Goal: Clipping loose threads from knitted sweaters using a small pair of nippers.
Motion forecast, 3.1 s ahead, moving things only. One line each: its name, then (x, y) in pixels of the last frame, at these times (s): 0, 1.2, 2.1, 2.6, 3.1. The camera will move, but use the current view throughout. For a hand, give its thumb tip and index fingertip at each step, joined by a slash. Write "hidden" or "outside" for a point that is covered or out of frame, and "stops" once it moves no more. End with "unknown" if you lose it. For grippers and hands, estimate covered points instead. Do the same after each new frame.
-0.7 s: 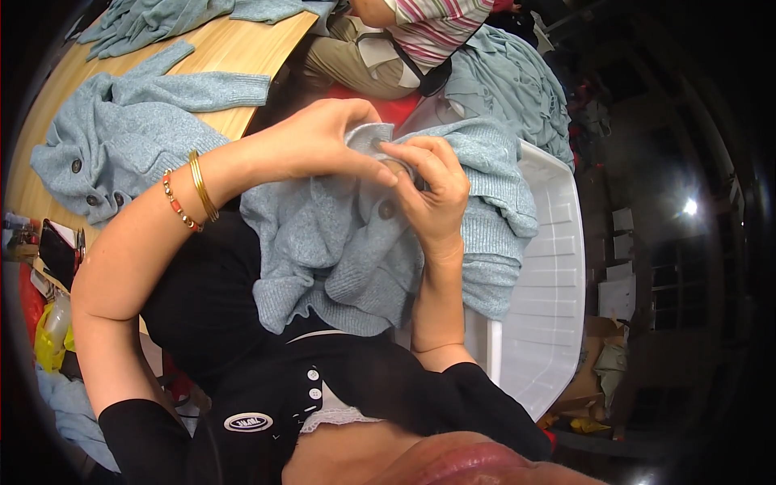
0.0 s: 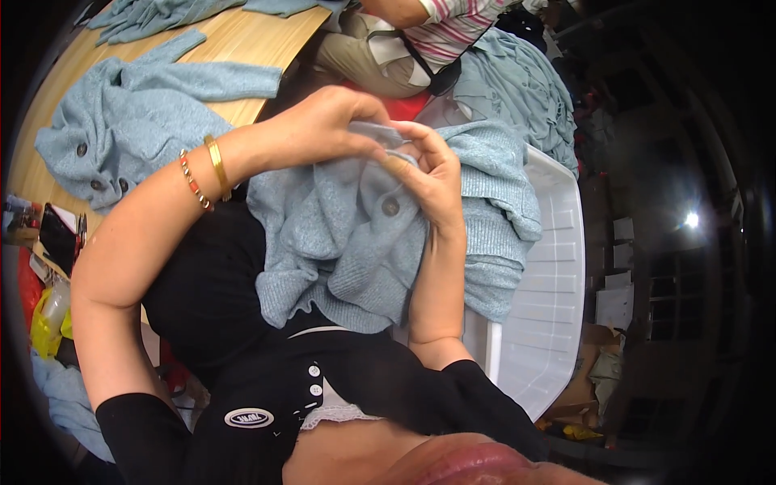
left hand: (379, 156)/(380, 131) (378, 160)/(372, 141) (376, 150)/(376, 133) (371, 145)/(369, 135) (374, 128)/(372, 123)
right hand: (383, 159)/(391, 127) (390, 163)/(400, 147) (383, 154)/(394, 137) (382, 154)/(390, 145) (390, 163)/(394, 144)

